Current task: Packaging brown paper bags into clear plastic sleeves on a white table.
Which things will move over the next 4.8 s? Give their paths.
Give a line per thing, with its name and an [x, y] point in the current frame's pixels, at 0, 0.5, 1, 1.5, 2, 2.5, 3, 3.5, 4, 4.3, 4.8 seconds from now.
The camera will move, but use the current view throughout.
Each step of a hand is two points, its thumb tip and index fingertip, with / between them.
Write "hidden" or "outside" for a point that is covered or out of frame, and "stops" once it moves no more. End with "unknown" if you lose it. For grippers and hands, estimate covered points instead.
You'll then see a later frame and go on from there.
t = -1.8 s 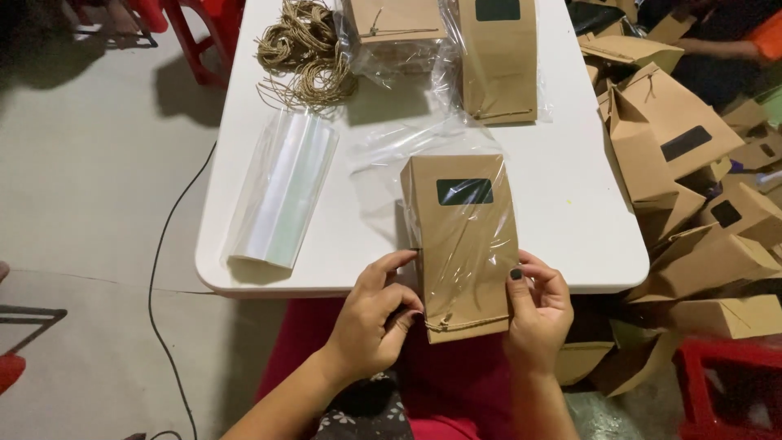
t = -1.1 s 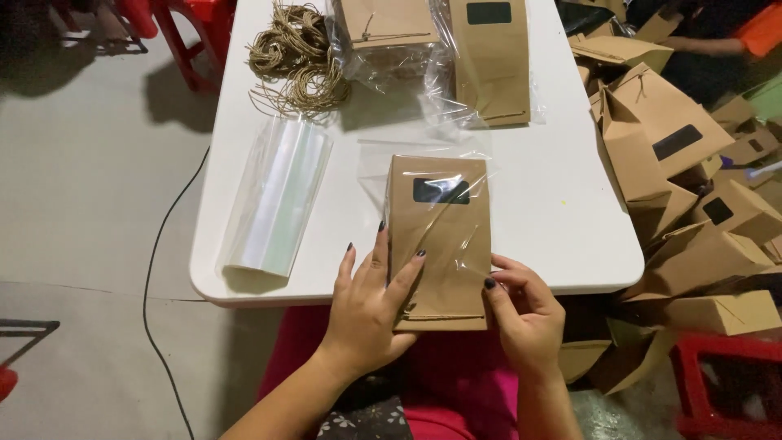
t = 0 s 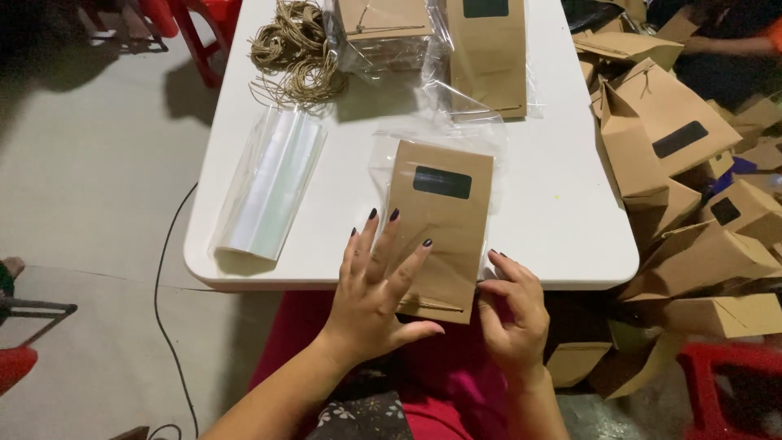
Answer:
brown paper bags with window and twine: [437, 230] [434, 210] [436, 210] [437, 199] [439, 198] [442, 195] [434, 201] [437, 196] [436, 197] [421, 199] [422, 208]
clear plastic sleeve: [436, 219] [438, 204] [436, 202] [436, 192] [440, 190] [443, 189] [434, 193] [438, 189] [437, 190] [424, 192] [423, 201]
left hand: [446, 331]/[428, 249] [443, 295]/[416, 234] [405, 280]/[392, 238] [398, 268]/[392, 234] [390, 272]/[386, 262] [381, 260]/[377, 262] [376, 278]/[368, 250] [382, 273]/[377, 257] [396, 237]/[402, 214] [379, 250]/[385, 243] [367, 271]/[363, 270]
right hand: [485, 291]/[482, 285] [473, 304]/[474, 300] [474, 293]/[487, 277] [449, 266]/[449, 266] [445, 281]/[451, 273] [446, 276]/[453, 271] [452, 319]/[461, 320] [424, 288]/[437, 259] [414, 283]/[425, 255] [420, 276]/[414, 268] [428, 280]/[426, 288]

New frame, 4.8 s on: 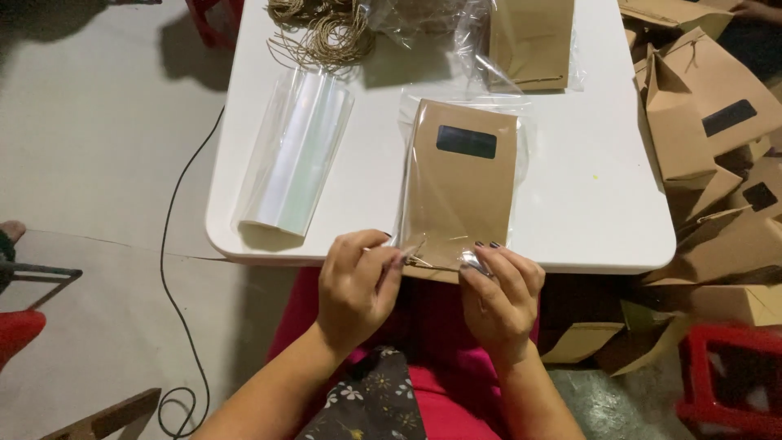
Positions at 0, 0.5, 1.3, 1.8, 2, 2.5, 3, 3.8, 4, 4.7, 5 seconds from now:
brown paper bags with window and twine: [459, 189] [442, 199] [451, 198] [464, 204] [468, 204] [467, 204] [470, 227] [479, 217] [485, 215] [484, 218] [476, 217]
clear plastic sleeve: [461, 182] [442, 203] [448, 213] [472, 222] [474, 222] [473, 220] [470, 234] [478, 236] [484, 240] [479, 254] [475, 248]
left hand: [399, 255]/[395, 254] [433, 284]/[426, 268] [421, 300]/[418, 278] [419, 293]/[428, 293] [423, 284]/[408, 311] [430, 296]/[436, 310] [441, 324]/[399, 337] [485, 366]/[486, 374] [498, 401]/[494, 405] [430, 338]/[422, 298] [419, 362]/[400, 356]
right hand: [461, 265]/[459, 273] [470, 276]/[462, 277] [485, 284]/[469, 290] [548, 323]/[589, 318] [514, 310]/[501, 314] [480, 319]/[464, 305] [487, 295]/[475, 339] [465, 363]/[455, 378] [477, 347]/[463, 360] [484, 296]/[471, 293] [492, 294]/[481, 288]

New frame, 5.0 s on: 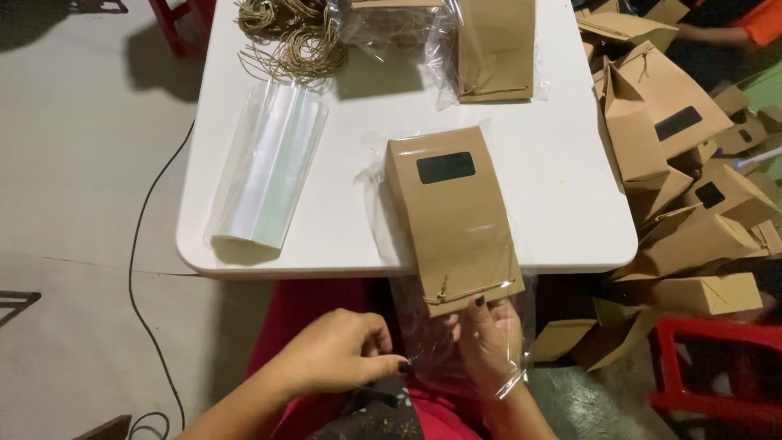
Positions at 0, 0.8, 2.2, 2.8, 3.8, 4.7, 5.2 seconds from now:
brown paper bags with window and twine: [455, 220] [417, 246] [441, 246] [450, 237] [441, 229] [440, 220] [439, 222]
clear plastic sleeve: [455, 251] [430, 255] [444, 231] [453, 211] [442, 202] [442, 195] [441, 195]
left hand: [403, 366]/[384, 360] [491, 277]/[498, 263] [433, 142]/[430, 148] [418, 116]/[420, 122] [411, 121]/[410, 124] [402, 123]/[401, 122] [401, 116]/[404, 122]
right hand: [473, 295]/[461, 289] [515, 304]/[503, 279] [483, 144]/[480, 150] [511, 117]/[499, 122] [551, 80]/[487, 104] [507, 96]/[485, 117] [491, 119]/[484, 124]

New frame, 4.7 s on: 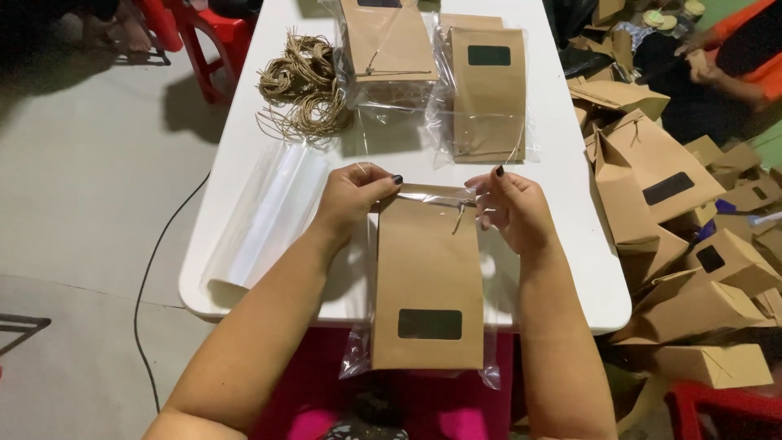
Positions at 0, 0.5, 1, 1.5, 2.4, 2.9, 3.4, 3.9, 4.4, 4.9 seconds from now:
brown paper bags with window and twine: [429, 277] [427, 280] [417, 291] [423, 289] [426, 274] [420, 240] [410, 236] [417, 234] [421, 234] [427, 245]
clear plastic sleeve: [431, 253] [429, 254] [421, 263] [425, 263] [427, 250] [415, 208] [406, 208] [413, 209] [415, 210] [422, 214]
left hand: [395, 185]/[395, 183] [394, 179]/[397, 185] [398, 186]/[399, 191] [401, 186]/[402, 192] [393, 181]/[396, 183] [362, 154]/[367, 160] [350, 149]/[350, 164] [352, 154]/[351, 168] [353, 155]/[351, 169] [364, 161]/[363, 174]
right hand: [493, 166]/[474, 182] [477, 186]/[471, 189] [457, 225]/[452, 215] [474, 219]/[467, 210] [490, 180]/[479, 197] [510, 312]/[503, 285] [546, 329]/[522, 320] [475, 326]/[473, 339] [499, 324]/[498, 331] [389, 346]/[382, 357]

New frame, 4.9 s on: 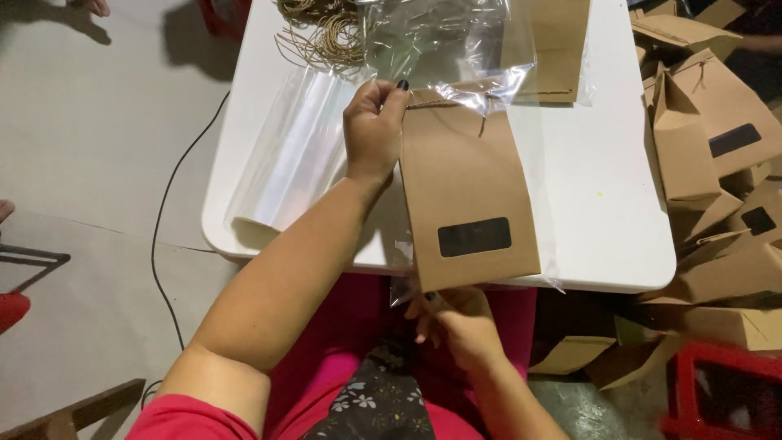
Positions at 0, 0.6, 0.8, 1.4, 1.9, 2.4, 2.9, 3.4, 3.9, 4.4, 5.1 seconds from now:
brown paper bags with window and twine: [468, 189] [468, 192] [463, 200] [460, 200] [456, 209] [452, 232] [464, 249] [471, 259] [465, 261] [471, 248] [473, 249]
clear plastic sleeve: [467, 154] [465, 157] [463, 162] [460, 162] [460, 175] [461, 203] [474, 221] [480, 228] [471, 233] [476, 220] [478, 220]
plastic-wrapped pack of brown paper bags: [544, 48] [544, 48] [544, 48] [544, 48] [544, 48] [544, 48] [544, 48] [544, 48] [544, 48] [535, 12] outside
left hand: [403, 91]/[402, 106] [408, 91]/[404, 110] [407, 94]/[409, 108] [410, 96]/[405, 111] [420, 101]/[415, 115] [441, 118]/[435, 128] [451, 130]/[453, 144] [449, 119]/[453, 144] [454, 152]/[454, 164] [450, 138]/[455, 146] [451, 139]/[455, 148]
right hand: [422, 293]/[413, 303] [400, 309]/[399, 306] [393, 321]/[394, 318] [424, 317]/[431, 331] [413, 321]/[410, 327] [584, 171]/[618, 144] [541, 156]/[538, 163] [555, 164]/[553, 173] [580, 111]/[564, 123] [532, 86]/[569, 78] [580, 49]/[602, 30]

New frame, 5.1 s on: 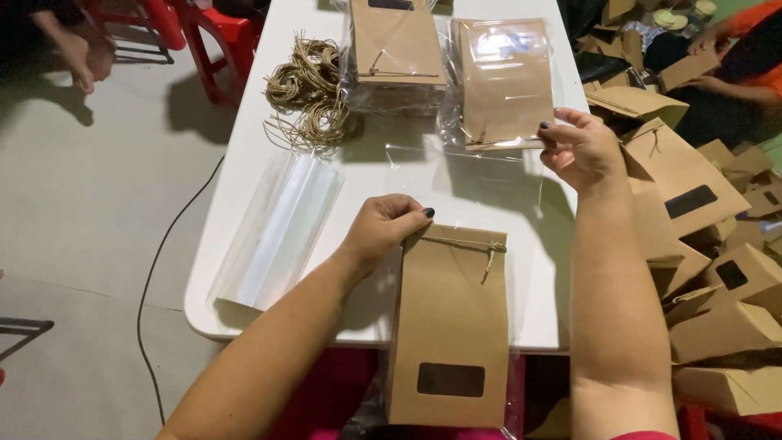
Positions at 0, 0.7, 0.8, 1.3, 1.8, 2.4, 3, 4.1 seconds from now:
brown paper bags with window and twine: [452, 325] [448, 321] [449, 322] [450, 315] [449, 316] [447, 334] [441, 417] [426, 438]
clear plastic sleeve: [456, 296] [450, 290] [450, 291] [453, 287] [453, 288] [453, 305] [458, 366] [436, 388]
plastic-wrapped pack of brown paper bags: [505, 83] [487, 55] [491, 60] [500, 126] stops
left hand: [426, 219]/[430, 227] [426, 216]/[415, 230] [426, 219]/[417, 231] [421, 210]/[425, 220] [418, 206]/[423, 217] [435, 231]/[431, 238] [419, 319]/[424, 330] [397, 344]/[408, 358]
right hand: [540, 133]/[558, 115] [526, 101]/[533, 82] [525, 93]/[534, 82] [544, 112]/[547, 112] [496, 223]/[489, 196] [514, 238]/[512, 225] [525, 338]/[530, 307] [534, 384]/[549, 322]

